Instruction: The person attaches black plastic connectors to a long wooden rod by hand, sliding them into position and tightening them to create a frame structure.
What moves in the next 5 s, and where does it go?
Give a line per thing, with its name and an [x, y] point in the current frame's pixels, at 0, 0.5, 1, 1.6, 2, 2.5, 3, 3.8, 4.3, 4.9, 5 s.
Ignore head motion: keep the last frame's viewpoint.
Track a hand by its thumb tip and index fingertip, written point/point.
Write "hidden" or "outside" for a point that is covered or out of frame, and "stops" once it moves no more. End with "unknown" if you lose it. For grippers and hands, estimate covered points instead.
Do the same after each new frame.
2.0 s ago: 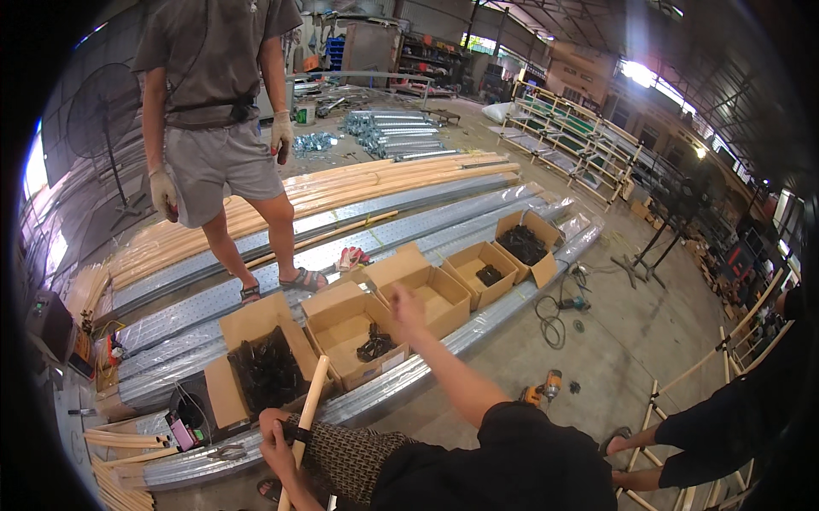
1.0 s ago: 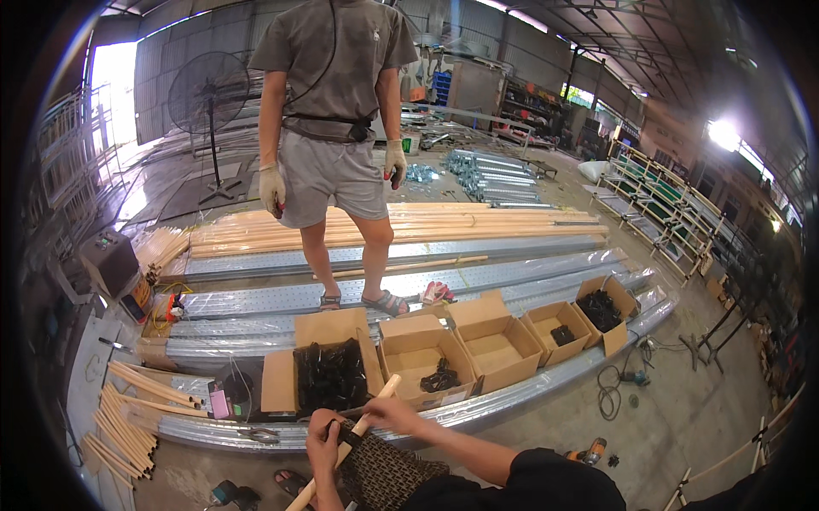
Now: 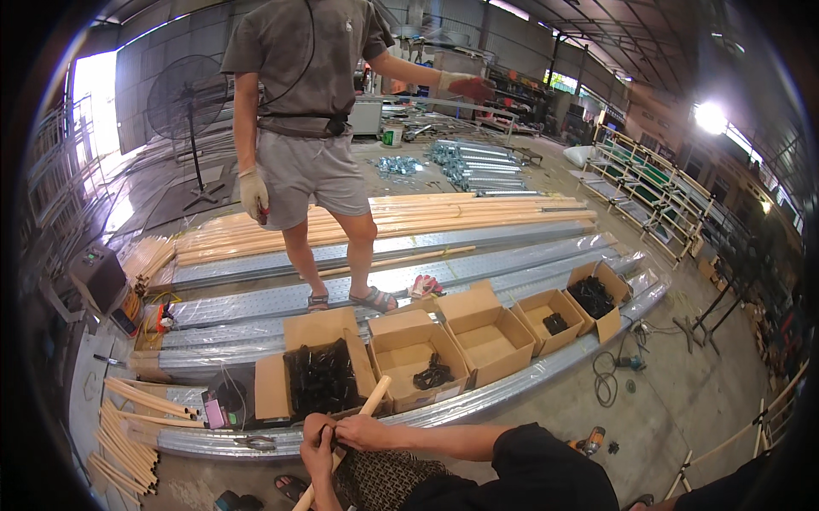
long wooden rod: [338, 452] [342, 446] [340, 448] [336, 452] [337, 455] [326, 473] outside [304, 506] [308, 491] [312, 485] [305, 492]
right hand: [340, 442]/[342, 435] [338, 441]/[339, 437] [339, 439]/[341, 435] [343, 441]/[342, 436] [345, 439]/[344, 434] [346, 438]/[343, 433] [352, 436]/[349, 434] [358, 438]/[347, 434] [350, 435]/[341, 433] [340, 439]/[336, 434] [339, 436]/[339, 432]

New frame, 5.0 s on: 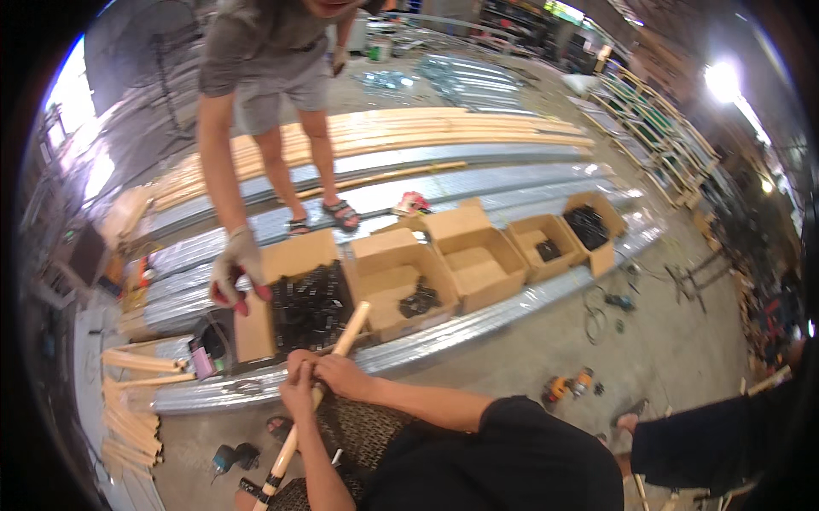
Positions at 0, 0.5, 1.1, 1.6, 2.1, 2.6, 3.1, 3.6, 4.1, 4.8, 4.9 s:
long wooden rod: [292, 441] [308, 418] [324, 395] [329, 393] [328, 393] [328, 391] [330, 391] [331, 389] [297, 434] [316, 410] [325, 401]
black plastic connector: [315, 376] [318, 375] [322, 372] [328, 369] [326, 369] [325, 370] [327, 369] [327, 368] [324, 369] [326, 378] [333, 373]
left hand: [306, 364]/[307, 367] [309, 368]/[310, 368] [313, 367]/[316, 367] [319, 362]/[323, 365] [320, 362]/[324, 364] [319, 361]/[324, 365] [321, 362]/[325, 365] [321, 362]/[326, 367] [317, 362]/[319, 363] [313, 369]/[317, 373] [314, 369]/[317, 371]
right hand: [321, 377]/[320, 373] [325, 381]/[326, 375] [328, 381]/[329, 375] [334, 376]/[335, 369] [333, 376]/[335, 369] [331, 375]/[333, 369] [334, 376]/[334, 367] [335, 377]/[337, 370] [330, 375]/[335, 372] [398, 373]/[402, 369] [426, 387]/[430, 383]

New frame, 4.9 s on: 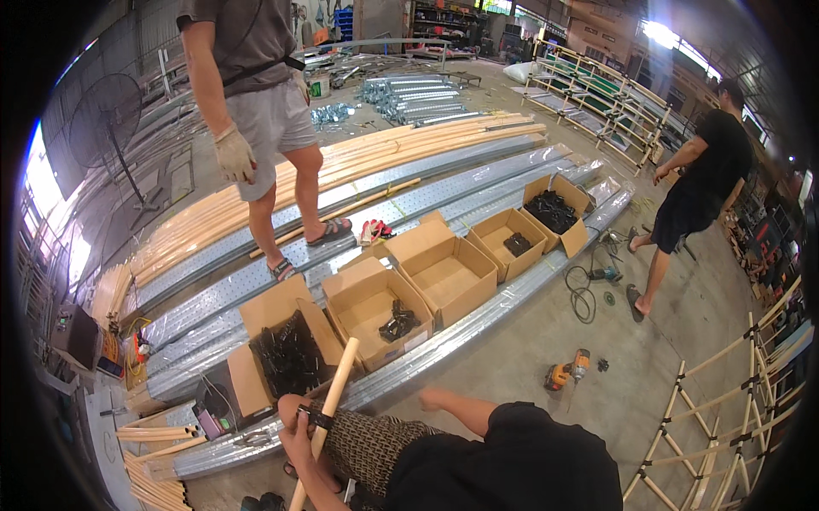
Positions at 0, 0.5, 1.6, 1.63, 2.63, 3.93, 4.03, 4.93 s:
long wooden rod: [317, 443] [310, 466] [347, 490] [348, 489] [366, 468] [324, 493] [319, 492] outside
black plastic connector: [317, 416] [320, 415] [326, 421] [326, 420] [339, 401] [322, 414] [320, 415] [317, 408]
left hand: [299, 416]/[303, 417] [304, 413]/[304, 413] [308, 426]/[309, 427] [309, 428]/[309, 428] [341, 397]/[331, 405] [320, 409]/[312, 412] [318, 410]/[310, 413] [313, 404]/[304, 408]
right hand: [417, 410]/[420, 405] [424, 417]/[427, 417] [373, 343]/[376, 345] [366, 340]/[369, 344] [330, 367]/[330, 368] [345, 362]/[341, 360] [348, 366]/[344, 363] [340, 361]/[335, 357]

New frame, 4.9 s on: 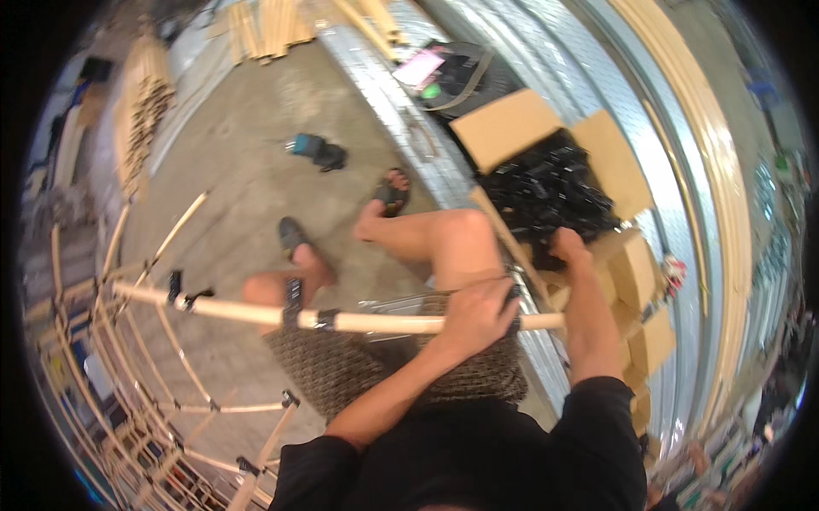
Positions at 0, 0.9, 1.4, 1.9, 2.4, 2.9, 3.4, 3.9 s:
long wooden rod: [346, 322] [368, 333] [360, 330] [486, 299] [499, 304] [503, 308] [491, 305] [490, 293]
black plastic connector: hidden [565, 288] [515, 286] [516, 264] [525, 282] [526, 294] [528, 280] [526, 275]
left hand: [517, 301]/[509, 281] [528, 295]/[529, 269] [511, 299]/[514, 265] [494, 253]/[500, 232] [516, 263]/[520, 250] [518, 269]/[524, 260] [508, 268]/[515, 254] [507, 258]/[511, 243]
right hand: [550, 253]/[554, 243] [588, 292]/[576, 286] [545, 299]/[533, 298] [506, 306]/[520, 305] [547, 283]/[546, 281] [552, 301]/[548, 298] [519, 302]/[539, 288] [519, 299]/[543, 285]

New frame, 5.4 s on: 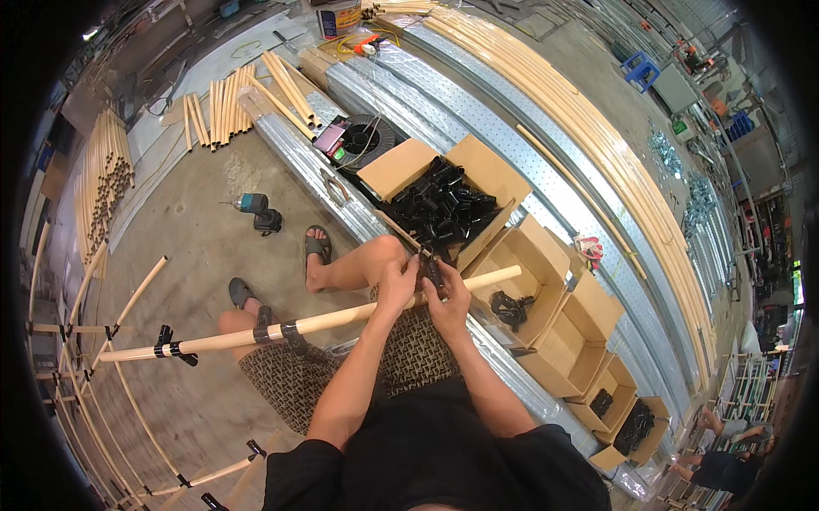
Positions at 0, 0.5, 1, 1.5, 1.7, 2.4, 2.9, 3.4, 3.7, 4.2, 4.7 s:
long wooden rod: [314, 323] [323, 339] [331, 359] [332, 364] [337, 365] [353, 359] [357, 362] [354, 364] [358, 368] [363, 372] [362, 387]
black plastic connector: [431, 270] [431, 279] [437, 301] [432, 308] [458, 306] [533, 294] [534, 296] [534, 293] [533, 300] [547, 287] [501, 324]
left hand: [415, 255]/[419, 264] [419, 269]/[420, 261] [419, 294]/[418, 281] [415, 303]/[415, 290] [432, 308]/[430, 293] [432, 314]/[428, 303] [448, 330]/[442, 312] [448, 337]/[449, 317] [450, 342]/[450, 323] [460, 342]/[455, 322] [486, 323]/[486, 304]
right hand: [427, 281]/[440, 261] [428, 294]/[440, 273] [435, 316]/[444, 297] [433, 325]/[441, 306] [460, 322]/[469, 305] [529, 307]/[539, 298] [531, 308]/[539, 299] [535, 306]/[542, 295] [533, 316]/[540, 303] [542, 297]/[547, 288] [496, 340]/[505, 322]

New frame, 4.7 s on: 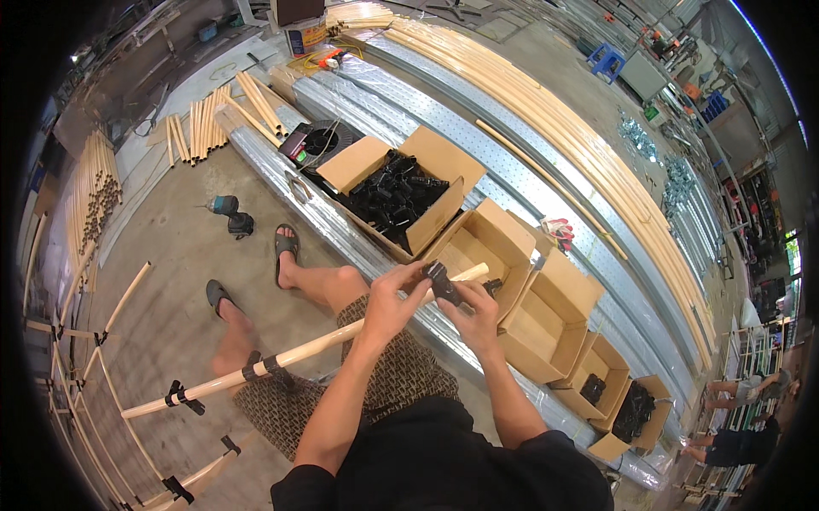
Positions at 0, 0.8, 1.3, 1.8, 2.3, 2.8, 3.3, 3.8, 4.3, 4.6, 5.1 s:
black plastic connector: [443, 284] [430, 295] [424, 300] [421, 298] [439, 299] [462, 289] [496, 273] [493, 282] [491, 282] [490, 284] [444, 303]
left hand: [424, 282]/[423, 263] [413, 285]/[415, 270] [406, 292]/[408, 278] [403, 289]/[405, 276] [420, 291]/[420, 283] [441, 288]/[435, 276] [465, 290]/[458, 275] [477, 287]/[477, 269] [432, 315]/[433, 292] [418, 322]/[420, 303] [421, 317]/[420, 302]
right hand: [441, 302]/[450, 284] [427, 311]/[439, 292] [421, 316]/[431, 298] [418, 316]/[430, 297] [438, 314]/[449, 295] [461, 301]/[471, 289] [494, 283]/[502, 272] [491, 293]/[501, 281] [483, 289]/[492, 287] [483, 296]/[498, 297] [439, 314]/[450, 311]

